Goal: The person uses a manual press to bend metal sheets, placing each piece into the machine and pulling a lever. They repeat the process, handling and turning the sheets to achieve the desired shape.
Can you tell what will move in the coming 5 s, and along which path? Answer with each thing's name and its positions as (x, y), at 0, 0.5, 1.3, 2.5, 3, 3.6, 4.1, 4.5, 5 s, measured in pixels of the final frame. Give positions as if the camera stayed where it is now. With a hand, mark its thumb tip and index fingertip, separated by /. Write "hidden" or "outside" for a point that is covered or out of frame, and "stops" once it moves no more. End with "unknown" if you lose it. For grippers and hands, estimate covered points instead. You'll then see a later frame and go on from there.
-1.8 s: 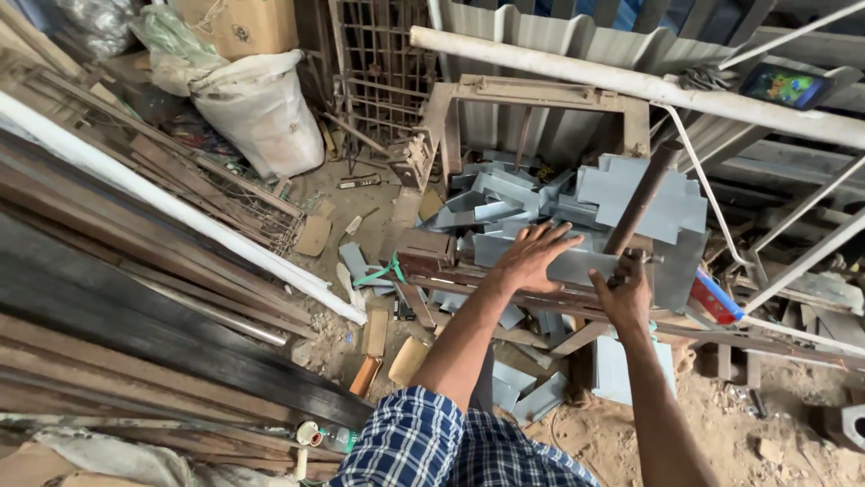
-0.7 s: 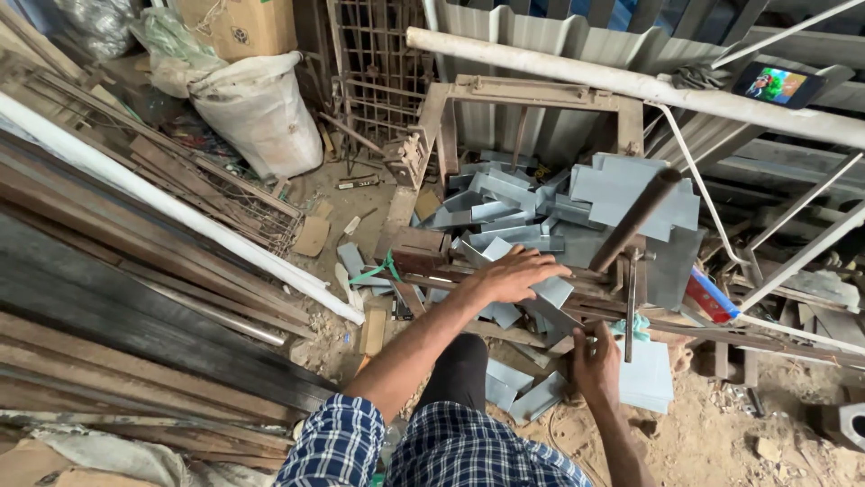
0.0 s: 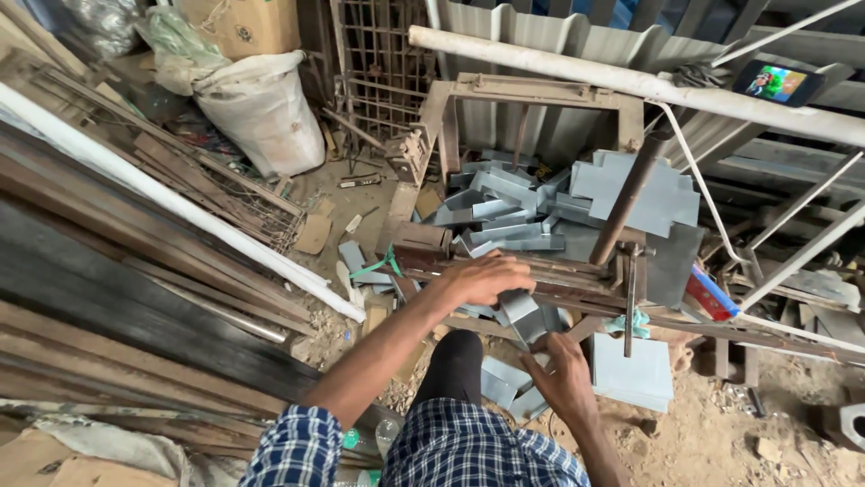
bent grey metal sheet: (527, 318) (543, 199) hidden hidden hidden hidden hidden hidden hidden
notched grey metal sheet: (637, 192) (637, 192) (637, 192) (637, 192) (637, 192) (639, 187) (650, 193) (755, 273) (538, 349)
left hand: (494, 295)/(521, 294) (507, 207)/(539, 156) (454, 289)/(468, 227) (253, 284)/(214, 236) (362, 292)/(327, 250) (421, 398)/(419, 368) (368, 402)/(367, 380) (435, 365)/(440, 349) (476, 349)/(487, 342)
right hand: (522, 359)/(538, 351) (571, 392)/(584, 371) (532, 372)/(513, 331) (523, 451)/(525, 429) (535, 409)/(531, 384) (669, 225)/(700, 224) (693, 218)/(682, 211) (799, 335)/(794, 323) (606, 401)/(595, 388)

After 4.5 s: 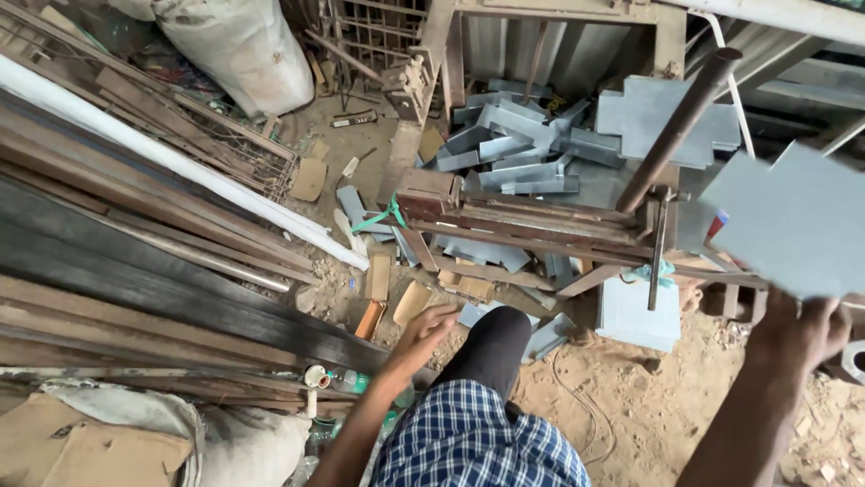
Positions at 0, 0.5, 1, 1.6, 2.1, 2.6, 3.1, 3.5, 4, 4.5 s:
notched grey metal sheet: (800, 223) (562, 309) (537, 272) (544, 254) (547, 242) (547, 242) (548, 242) (547, 239) (545, 235) (535, 239)
rusty press lever: (677, 131) (677, 131) (677, 131) (677, 131) (677, 131) (677, 131) (677, 131) (677, 131) (677, 131) (654, 159)
left hand: (449, 323)/(452, 306) (494, 308)/(504, 299) (476, 263)/(481, 256) (482, 239)/(487, 236) (487, 225)/(490, 225) (488, 224)/(487, 221) (500, 237)/(499, 245) (508, 250)/(505, 247) (514, 256)/(516, 259) (503, 262)/(504, 265)
right hand: (836, 288)/(829, 274) (629, 357)/(616, 343) (612, 282)/(604, 280) (620, 260)/(614, 261) (619, 246)/(614, 248) (618, 245)/(612, 248) (620, 245)/(614, 249) (619, 243)/(613, 245) (656, 184)/(720, 157) (687, 130)/(702, 109)

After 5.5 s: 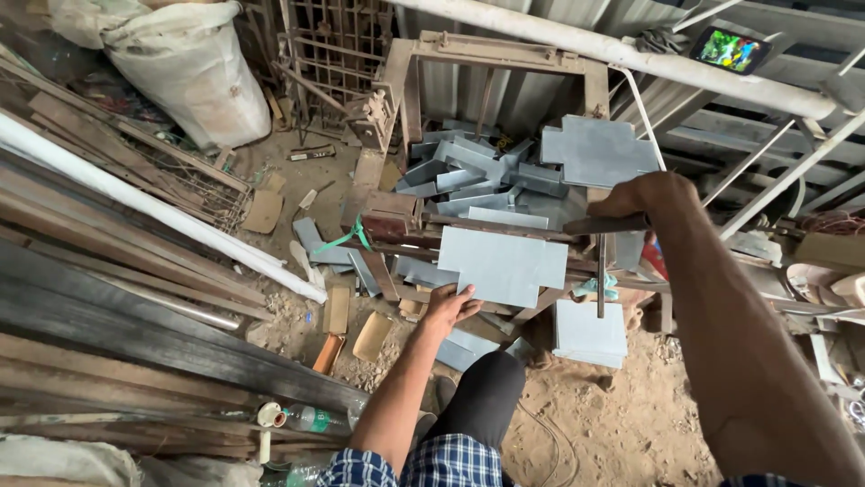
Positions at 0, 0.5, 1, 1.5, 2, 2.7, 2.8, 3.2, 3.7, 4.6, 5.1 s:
notched grey metal sheet: (501, 262) (503, 263) (503, 262) (541, 232) (521, 224) (458, 274) (451, 287) (476, 325) (479, 347) (504, 312) (503, 311)
rusty press lever: (608, 223) (595, 264) (596, 291) (638, 172) stops
left hand: (473, 288)/(474, 290) (472, 287)/(473, 292) (476, 281)/(478, 283) (520, 247)/(502, 225) (547, 248)/(506, 216) (448, 293)/(443, 275) (432, 304)/(426, 293) (437, 328)/(446, 322) (434, 337)/(448, 339) (448, 317)/(449, 304) (455, 325)/(448, 299)
right hand: (586, 209)/(619, 217) (602, 281)/(584, 231) (561, 331)/(583, 296) (596, 247)/(607, 230) (567, 251)/(582, 246) (547, 315)/(548, 287) (556, 305)/(554, 281) (539, 322)/(521, 312) (556, 332)/(536, 339) (562, 341)/(556, 335) (559, 340)/(552, 337)

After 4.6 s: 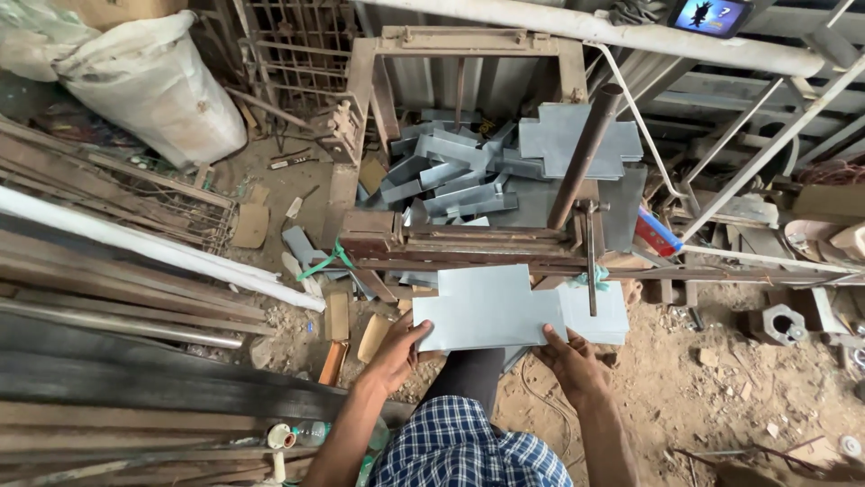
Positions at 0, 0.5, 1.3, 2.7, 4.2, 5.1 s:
notched grey metal sheet: (487, 308) (486, 307) (482, 324) (485, 335) stops
left hand: (428, 322)/(431, 307) (437, 329)/(430, 301) (439, 356)/(430, 318) (441, 367)/(426, 326) (441, 365)/(427, 324) (433, 343)/(429, 327)
right hand: (549, 331)/(544, 325) (545, 330)/(540, 327) (543, 342)/(536, 339) stops

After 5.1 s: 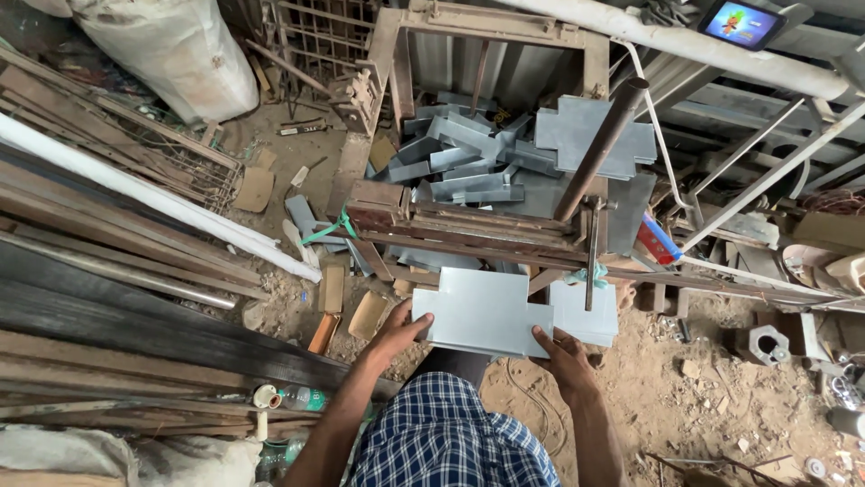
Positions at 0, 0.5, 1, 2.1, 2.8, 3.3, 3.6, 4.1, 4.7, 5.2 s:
notched grey metal sheet: (482, 314) (477, 298) stops
left hand: (431, 319)/(427, 303) (426, 302)/(418, 288) (429, 303)/(426, 285) (422, 297)/(409, 287) (424, 297)/(418, 290) (424, 296)/(419, 289) (424, 296)/(420, 289) (424, 295)/(418, 284) (414, 290)/(409, 287) (414, 291)/(405, 289)
right hand: (536, 329)/(531, 329) (531, 312)/(528, 314) stops

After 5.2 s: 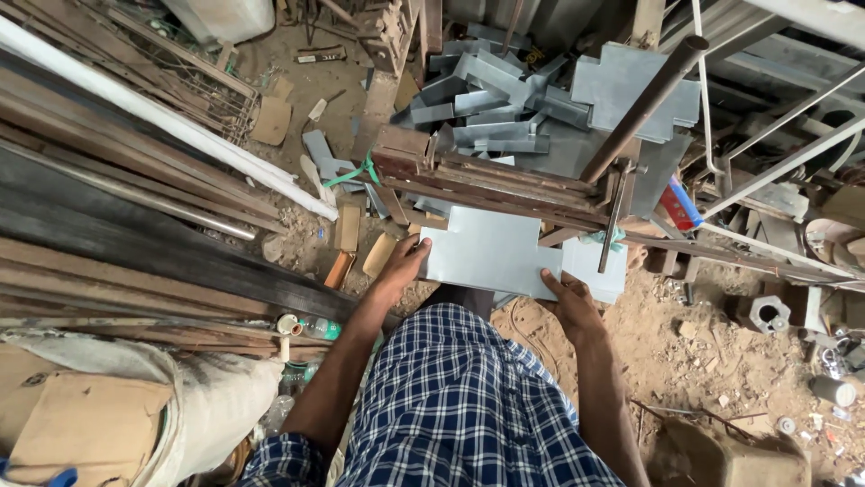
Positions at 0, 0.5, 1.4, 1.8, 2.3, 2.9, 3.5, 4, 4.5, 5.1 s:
notched grey metal sheet: (489, 253) (494, 253) (502, 242) (504, 238) (511, 228) (512, 205) (511, 197) (518, 197) (515, 195) (503, 193)
rusty press lever: (642, 110) (642, 110) (642, 110) (642, 110) (642, 110) (642, 110) (642, 110) (642, 110) (641, 102) (643, 167)
left hand: (427, 242)/(418, 238) (432, 239)/(427, 235) (445, 228)/(442, 224) (447, 229)/(450, 227) (452, 218)/(454, 213) (457, 191)/(459, 188) (456, 181)/(458, 178) (453, 177)/(447, 187) (514, 192)/(513, 202) (499, 210)/(499, 210)
right hand: (544, 272)/(538, 272) (546, 271)/(539, 272) (560, 262)/(550, 264) (566, 260)/(555, 257) (571, 256)/(561, 256) (577, 217)/(572, 214) (575, 208)/(568, 209) (594, 202)/(601, 206) (680, 45)/(701, 19) (661, 164)/(683, 155)

